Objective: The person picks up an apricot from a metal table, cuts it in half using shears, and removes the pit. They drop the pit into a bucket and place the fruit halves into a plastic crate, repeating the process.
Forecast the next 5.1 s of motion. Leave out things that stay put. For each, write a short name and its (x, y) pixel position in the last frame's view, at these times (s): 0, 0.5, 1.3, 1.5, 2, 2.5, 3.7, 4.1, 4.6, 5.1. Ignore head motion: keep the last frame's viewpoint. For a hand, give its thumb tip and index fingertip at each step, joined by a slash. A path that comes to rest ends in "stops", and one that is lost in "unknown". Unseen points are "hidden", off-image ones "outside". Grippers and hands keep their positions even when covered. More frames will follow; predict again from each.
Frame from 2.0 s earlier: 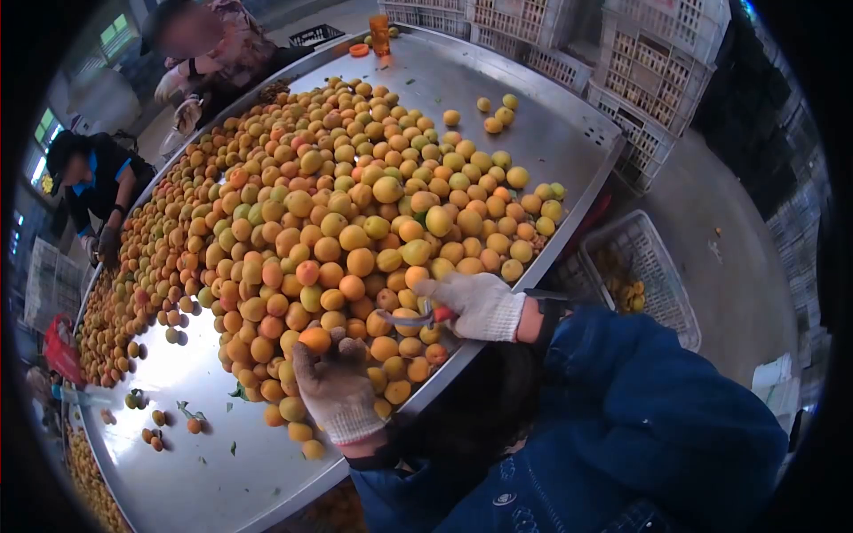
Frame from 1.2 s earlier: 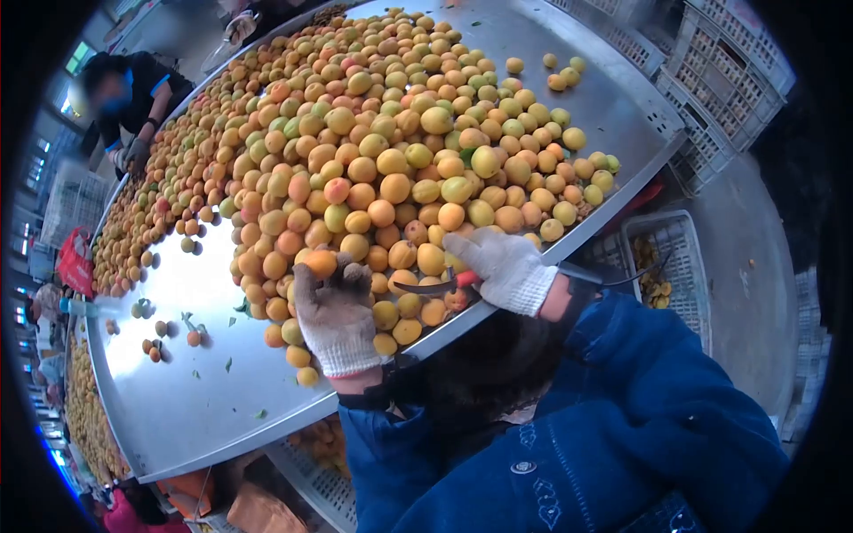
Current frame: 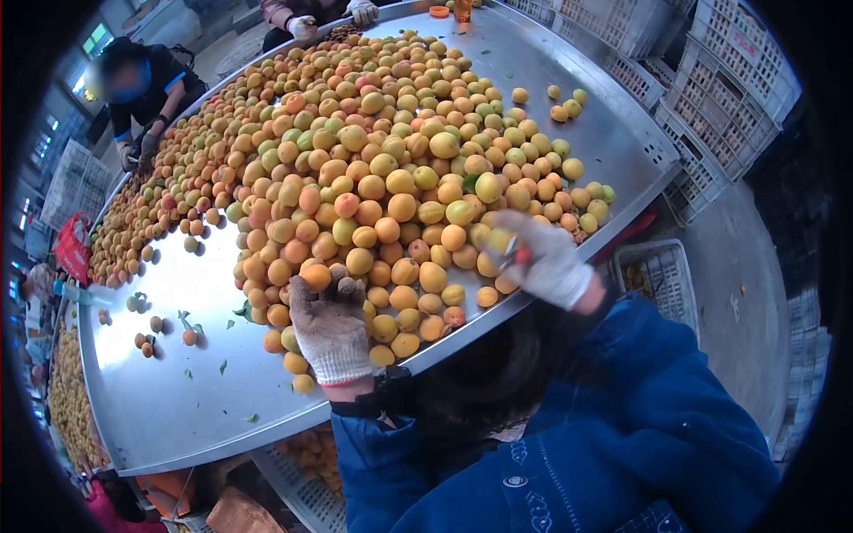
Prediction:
curved knife with red handle: (512, 251) (593, 147) (456, 209) (400, 252) (379, 271) (422, 273) (426, 306) (423, 306) (420, 304) (414, 300)
orange apricot: (316, 277) (325, 272) (352, 273) (350, 274) (357, 286) (400, 299) (374, 298) (378, 302) (376, 296) (364, 290)
yellow-green apricot: (498, 241) (591, 156) (589, 129) stops
left hand: (287, 288)/(315, 273) (299, 284)/(324, 268) (362, 284)/(340, 253) (363, 292)/(337, 249) (380, 299)/(355, 261) (416, 305)/(390, 278) (384, 312)/(370, 269) (369, 307)/(385, 274) (340, 298)/(370, 261) (345, 298)/(366, 262)
right hand: (508, 258)/(499, 216) (602, 168)/(602, 145) (462, 228)/(441, 244) (405, 283)/(393, 279) (387, 303)/(386, 287) (422, 302)/(421, 310) (432, 336)/(436, 326) (424, 333)/(426, 320) (422, 321)/(425, 304) (412, 325)/(418, 310)

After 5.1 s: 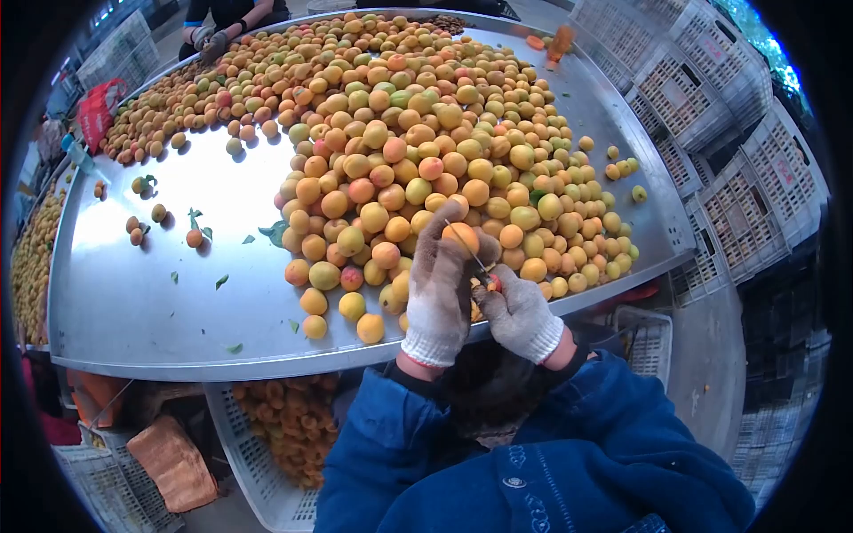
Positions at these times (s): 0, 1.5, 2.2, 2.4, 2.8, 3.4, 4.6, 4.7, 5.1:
curved knife with red handle: (484, 272) (495, 274) (497, 271) (498, 271) (514, 246) (546, 193) hidden hidden (579, 212)
orange apricot: (460, 241) (462, 245) (489, 258) (487, 258) (470, 252) (458, 248) hidden hidden hidden
left hand: (446, 240)/(464, 219) (450, 238)/(477, 227) (500, 264)/(497, 232) (499, 275)/(492, 231) (484, 262)/(484, 239) (474, 254)/(466, 232) (518, 283)/(507, 250) (519, 282)/(508, 252) (537, 296)/(536, 282)
right hand: (475, 294)/(482, 283) (492, 295)/(485, 309) (499, 296)/(503, 274) (505, 288)/(513, 234) (519, 259)/(514, 233) (519, 209)/(518, 210) (544, 175)/(526, 180) (545, 177)/(527, 182) (570, 194)/(560, 213)

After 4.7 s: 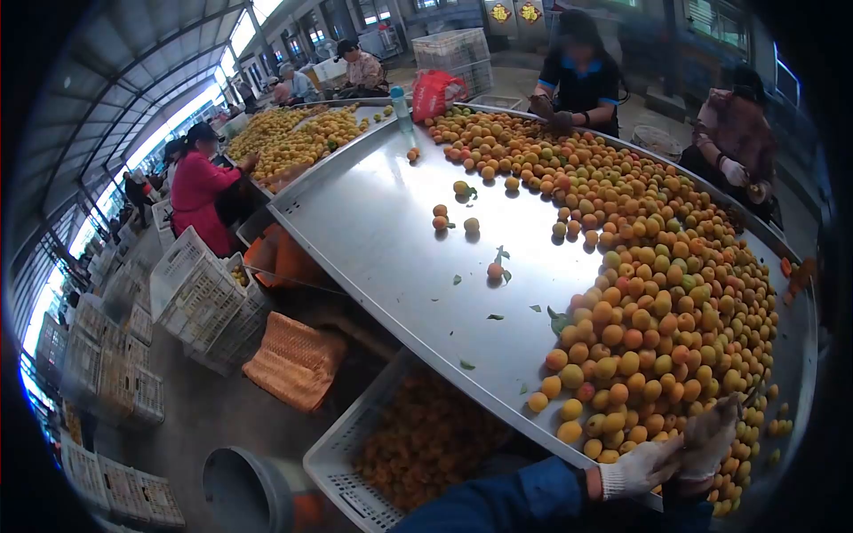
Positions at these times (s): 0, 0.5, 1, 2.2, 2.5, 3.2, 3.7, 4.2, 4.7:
curved knife with red handle: hidden (734, 440) (695, 482) (702, 473) (649, 495) (673, 512) outside outside outside
yellow apricot: hidden hidden hidden hidden hidden (644, 470) outside outside outside
left hand: (673, 464)/(683, 441) (675, 480)/(681, 471) (665, 494)/(679, 471) (454, 458)/(455, 444) (598, 440)/(596, 421) (649, 466)/(659, 453) outside outside outside
right hand: (735, 402)/(725, 400) (739, 424)/(725, 434) (669, 497)/(677, 484) (685, 479)/(697, 477) (630, 521)/(632, 516) (659, 531)/outside outside outside outside

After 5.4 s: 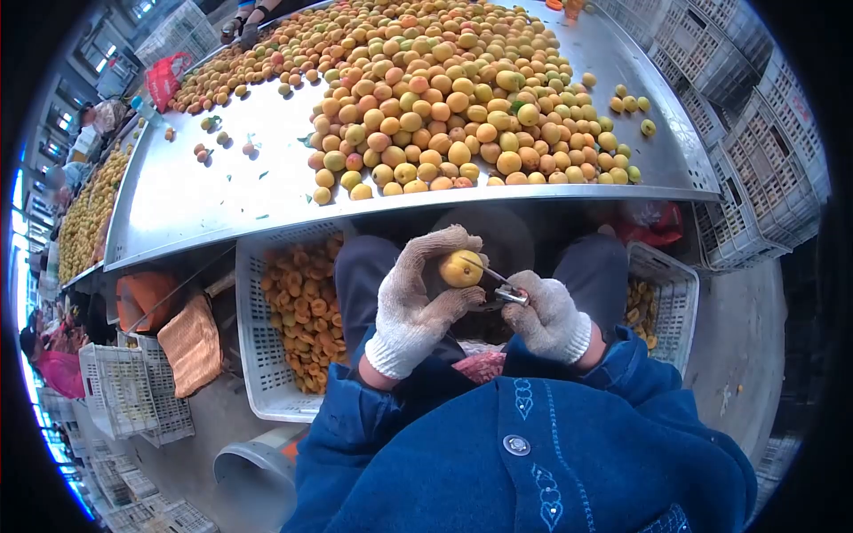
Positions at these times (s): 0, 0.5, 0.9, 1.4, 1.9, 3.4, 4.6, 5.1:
curved knife with red handle: (501, 280) (501, 285) (488, 284) (490, 280) (495, 271) (495, 270) (510, 293) (504, 299)
yellow apricot: (461, 269) (474, 268) (472, 260) (474, 255) (484, 248) (481, 248) (501, 276) (501, 284)
left hand: (480, 298)/(461, 238) (491, 290)/(483, 237) (448, 255)/(488, 234) (442, 244)/(489, 232) (459, 240)/(503, 234) (453, 232)/(493, 232) (504, 280)/(507, 250) (505, 290)/(504, 258)
right hand: (500, 312)/(510, 296) (486, 313)/(497, 300) (471, 306)/(477, 282) (474, 301)/(484, 280) (478, 294)/(490, 275) (482, 289)/(490, 275) (505, 309)/(516, 292) (503, 310)/(515, 256)

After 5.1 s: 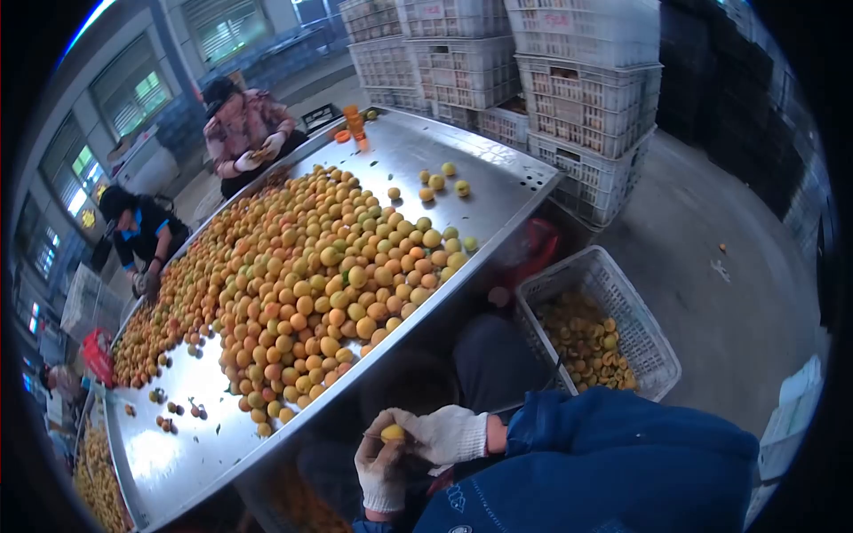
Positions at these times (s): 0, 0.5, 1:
left hand: (394, 438)/(384, 415) (407, 436)/(401, 415) (411, 442)/(401, 418)
right hand: (410, 447)/(393, 407) (417, 449)/(409, 421) (416, 448)/(406, 424)

